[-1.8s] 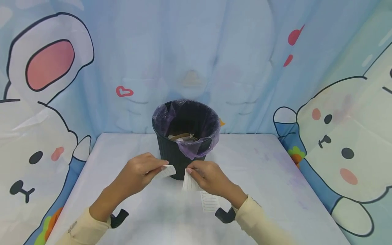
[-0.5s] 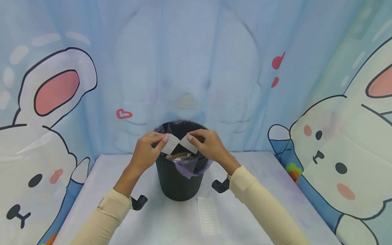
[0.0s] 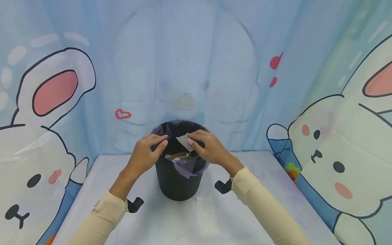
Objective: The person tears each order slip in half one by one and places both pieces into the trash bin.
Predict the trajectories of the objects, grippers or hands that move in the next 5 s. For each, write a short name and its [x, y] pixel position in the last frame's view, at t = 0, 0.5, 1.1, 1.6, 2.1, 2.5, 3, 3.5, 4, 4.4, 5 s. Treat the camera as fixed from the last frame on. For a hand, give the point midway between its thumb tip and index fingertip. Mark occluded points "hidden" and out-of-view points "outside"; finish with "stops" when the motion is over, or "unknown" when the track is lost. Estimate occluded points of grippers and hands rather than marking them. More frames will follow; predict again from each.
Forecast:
white printed order slip: [208, 216] [208, 216] [208, 216] [207, 214] [207, 215] [205, 214] [184, 206] [176, 212] [170, 214] [168, 219] [167, 221]
left hand: [179, 139] [174, 150] [167, 184] [164, 199] [167, 203] [175, 205] [182, 204] [184, 208] [179, 204] [180, 207] [179, 208]
right hand: [199, 138] [204, 140] [223, 175] [210, 193] [213, 195] [214, 195] [204, 193] [196, 195] [195, 194] [185, 204] [184, 206]

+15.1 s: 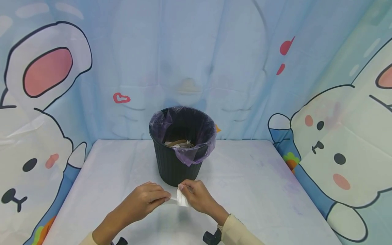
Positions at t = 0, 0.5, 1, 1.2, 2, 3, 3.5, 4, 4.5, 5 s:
white printed order slip: [176, 201] [176, 201] [178, 201] [177, 201] [178, 200] [179, 199] [180, 200] [181, 199] [186, 199] [204, 189]
torn half of white order slip: hidden hidden hidden hidden hidden hidden hidden hidden [166, 204] [160, 185]
right hand: [190, 185] [190, 185] [190, 186] [190, 186] [191, 185] [191, 185] [192, 185] [192, 185] [194, 186] [210, 176]

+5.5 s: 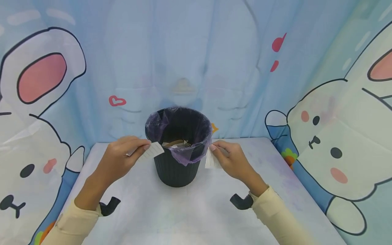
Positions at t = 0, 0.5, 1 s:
white printed order slip: [213, 159] [193, 130] hidden
torn half of white order slip: [151, 151] [161, 128] [168, 135]
left hand: [163, 146] [171, 122] [179, 128]
right hand: [220, 148] [201, 121] [196, 127]

